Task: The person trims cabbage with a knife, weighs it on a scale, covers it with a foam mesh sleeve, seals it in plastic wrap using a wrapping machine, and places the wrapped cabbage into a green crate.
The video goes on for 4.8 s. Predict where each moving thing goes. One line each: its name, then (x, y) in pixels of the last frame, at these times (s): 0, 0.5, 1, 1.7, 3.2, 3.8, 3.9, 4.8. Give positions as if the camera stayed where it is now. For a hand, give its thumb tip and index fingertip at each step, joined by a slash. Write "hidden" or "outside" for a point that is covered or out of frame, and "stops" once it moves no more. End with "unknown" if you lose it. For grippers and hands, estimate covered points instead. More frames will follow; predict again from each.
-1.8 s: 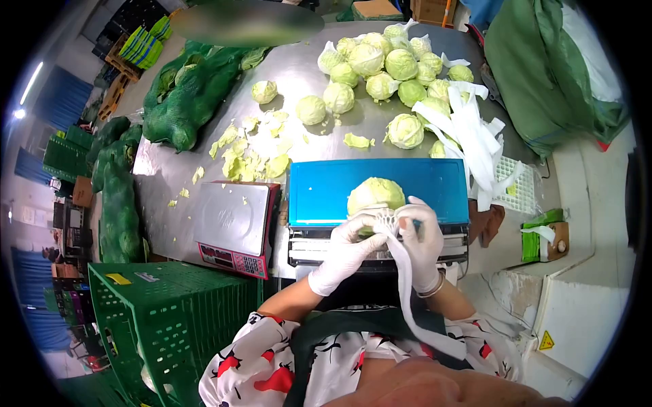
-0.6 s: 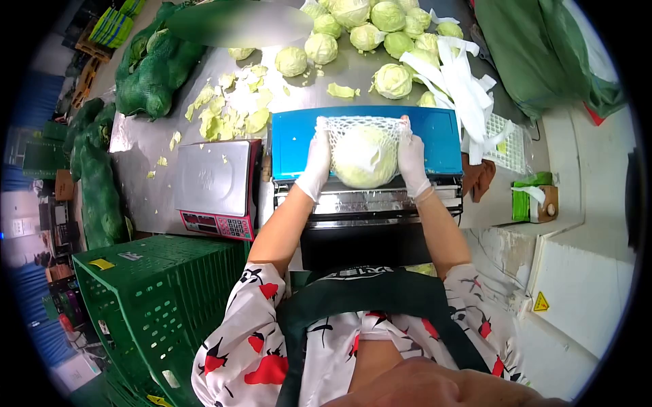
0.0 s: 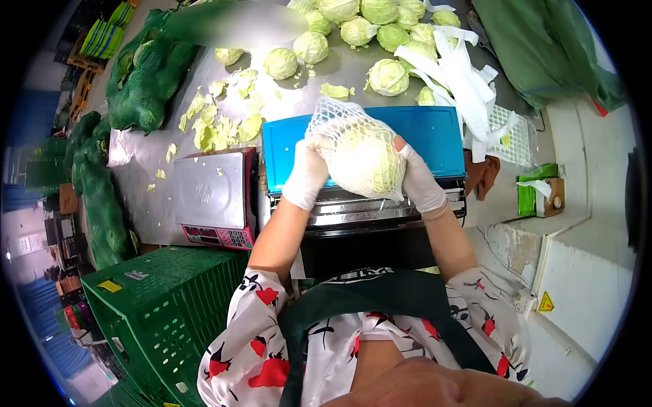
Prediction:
large pale green cabbage: (365, 163) (380, 161) (391, 162) (379, 141) (370, 280) (364, 283) (336, 297) (130, 319)
white foam mesh sleeve: (354, 144) (380, 146) (392, 154) (378, 136) (370, 280) (364, 284) (336, 297) (130, 319)
clear plastic wrap sheet: hidden hidden (364, 205) (376, 152) (370, 279) (364, 284) (338, 295) (130, 319)
left hand: (323, 139)/(343, 115) (370, 172)/(349, 134) (310, 216)/(296, 195) (378, 177)/(359, 111) (347, 293)/(346, 292) (339, 263)/(349, 241) (303, 290)/(335, 285) (155, 294)/(129, 281)
right hand: (396, 140)/(376, 132) (395, 164)/(409, 146) (424, 203)/(431, 190) (395, 179)/(400, 111) (398, 284)/(396, 280) (375, 259)/(365, 246) (362, 264)/(355, 245) (367, 232)/(358, 229)

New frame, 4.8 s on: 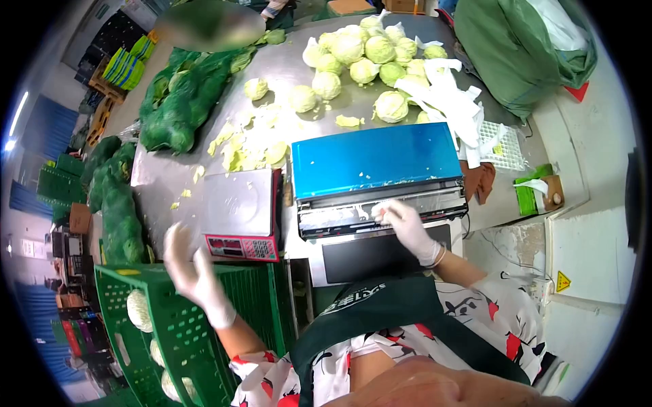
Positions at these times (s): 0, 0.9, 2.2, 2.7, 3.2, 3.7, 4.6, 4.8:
pale green cabbage: (302, 99) (299, 101) (228, 202) (228, 202) (228, 202) (245, 210) (376, 163) (383, 166)
white foam mesh sleeve: hidden (421, 61) (329, 230) (296, 243) (262, 222) (240, 205) (376, 157) (383, 162)
left hand: (194, 245)/(171, 229) (304, 92)/(289, 103) (296, 210)/(290, 190) (239, 232)/(248, 223) (230, 239)/(236, 229) (215, 212)/(226, 195) (371, 176)/(357, 152) (340, 185)/(321, 165)
right hand: (384, 214)/(376, 212) (425, 61)/(423, 48) (281, 191)/(279, 188) (303, 231)/(293, 238) (260, 181)/(268, 181) (235, 178)/(239, 180) (381, 170)/(396, 147) (411, 176)/(428, 154)

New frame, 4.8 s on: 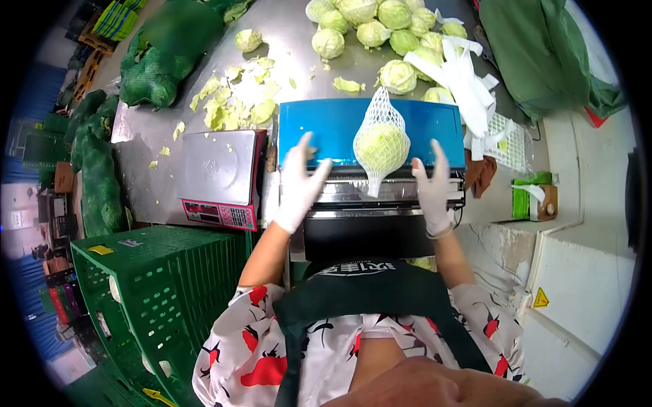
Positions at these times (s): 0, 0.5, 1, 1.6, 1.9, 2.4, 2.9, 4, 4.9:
pale green cabbage: (382, 147) (382, 147) (389, 139) (373, 247) (365, 244) (366, 262) (376, 289) (90, 346) hidden
white foam mesh sleeve: (382, 140) (382, 140) (389, 135) (373, 245) (365, 242) (366, 262) (376, 289) (90, 347) hidden
clear plastic wrap sheet: hidden (374, 203) (387, 149) (364, 241) (363, 242) (363, 262) (375, 290) (91, 348) hidden
left hand: (330, 163)/(311, 137) (331, 222)/(337, 210) (380, 170)/(374, 104) (365, 236)/(369, 250) (342, 255)/(350, 249) (327, 261)/(335, 260) (347, 273)/(362, 263) (87, 340)/(75, 360) (288, 98)/(260, 90)
right hand: (413, 164)/(437, 143) (435, 204)/(431, 196) (396, 160)/(404, 107) (389, 235)/(377, 244) (392, 250)/(382, 248) (406, 268)/(409, 270) (359, 259)/(349, 264) (482, 129)/(486, 132) (467, 130)/(462, 132)

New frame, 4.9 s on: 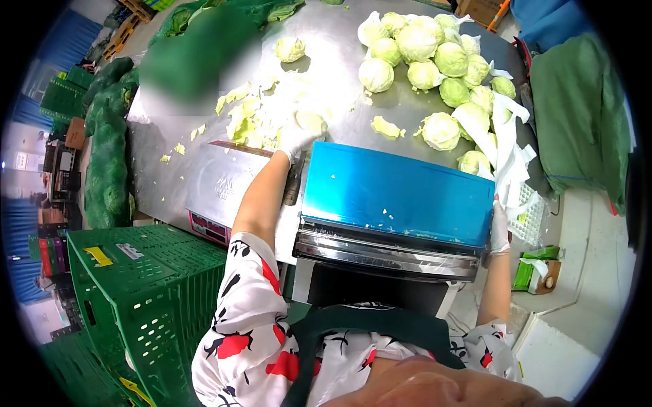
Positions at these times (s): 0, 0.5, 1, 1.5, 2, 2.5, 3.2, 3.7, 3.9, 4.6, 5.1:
pale green cabbage: (309, 126) (228, 180) (225, 201) (225, 201) (225, 201) (225, 201) (248, 242) (378, 221) (412, 223) (419, 218) (419, 218)
white foam mesh sleeve: (506, 188) (507, 182) (338, 217) (319, 315) (287, 319) (252, 255) (255, 227) (375, 199) (412, 208) (419, 210) (419, 210)
clear plastic wrap sheet: hidden hidden hidden hidden hidden hidden hidden hidden hidden (387, 248) (422, 216)
left hand: (323, 131)/(294, 112) (239, 180)/(207, 167) (338, 267)/(332, 239) (264, 299)/(265, 262) (219, 305)/(232, 297) (208, 271)/(213, 256) (231, 241)/(234, 222) (301, 197)/(314, 160) (402, 236)/(398, 193) (333, 248)/(326, 225) (389, 254)/(391, 176)
right hand: (494, 202)/(489, 202) (496, 199)/(488, 199) (357, 284)/(359, 272) (290, 268)/(286, 259) (287, 328)/(280, 320) (249, 235)/(247, 230) (238, 205)/(232, 208) (401, 220)/(388, 195) (419, 224)/(432, 203) (445, 263)/(450, 252) (461, 264)/(490, 206)

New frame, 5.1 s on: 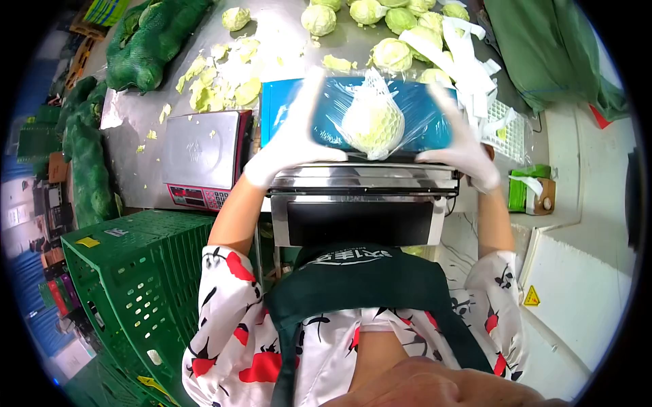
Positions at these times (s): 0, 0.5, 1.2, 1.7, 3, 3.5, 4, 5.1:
pale green cabbage: (373, 124) (370, 189) (352, 229) (364, 252) (93, 303) (94, 279) hidden hidden
white foam mesh sleeve: (373, 117) (371, 189) (353, 229) (364, 252) (93, 303) (94, 279) hidden hidden
clear plastic wrap sheet: (375, 120) (369, 188) (354, 226) (364, 252) (93, 301) (94, 279) hidden hidden
small yellowish cabbage: (236, 18) (236, 18) (236, 18) (236, 18) (236, 18) (236, 18) (236, 18) (183, 96)
small green cabbage: hidden hidden hidden hidden hidden outside (276, 46) (275, 53)
left hand: (341, 155)/(320, 76) (362, 195)/(362, 170) (307, 245)/(316, 235) (335, 264)/(335, 260) (83, 337)/(64, 342) (233, 144)/(222, 117) (265, 31)/(239, 26) (195, 101)/(164, 97)
right hand: (422, 151)/(436, 87) (390, 193)/(384, 195) (397, 242)/(393, 240) (350, 258)/(347, 247) (313, 205)/(300, 201) (358, 102)/(358, 91) (350, 73)/(356, 63) (348, 76)/(351, 71)

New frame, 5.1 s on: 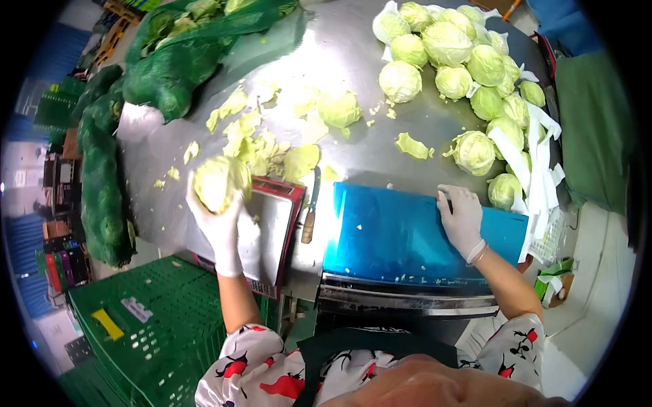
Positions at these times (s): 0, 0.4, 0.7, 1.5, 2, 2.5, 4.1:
small yellowish cabbage: (222, 184) (221, 250) (212, 259) (260, 257) (422, 293) (422, 293) (416, 353)
small green cabbage: (339, 108) (339, 108) (339, 108) (418, 210) (447, 269) (456, 274) (456, 274)
white foam mesh sleeve: hidden hidden hidden hidden hidden (508, 147) (396, 402)
left hand: (240, 192)/(193, 174) (245, 261)/(188, 249) (292, 305)/(240, 296) (286, 263)/(241, 227) (417, 310)/(397, 259) (409, 308)/(384, 271) (384, 387)/(404, 373)
right hand: (439, 198)/(443, 189) (444, 186)/(449, 177) (331, 127)/(329, 97) (413, 230)/(417, 199) (461, 287)/(484, 253) (510, 146)/(514, 141) (428, 404)/(423, 387)

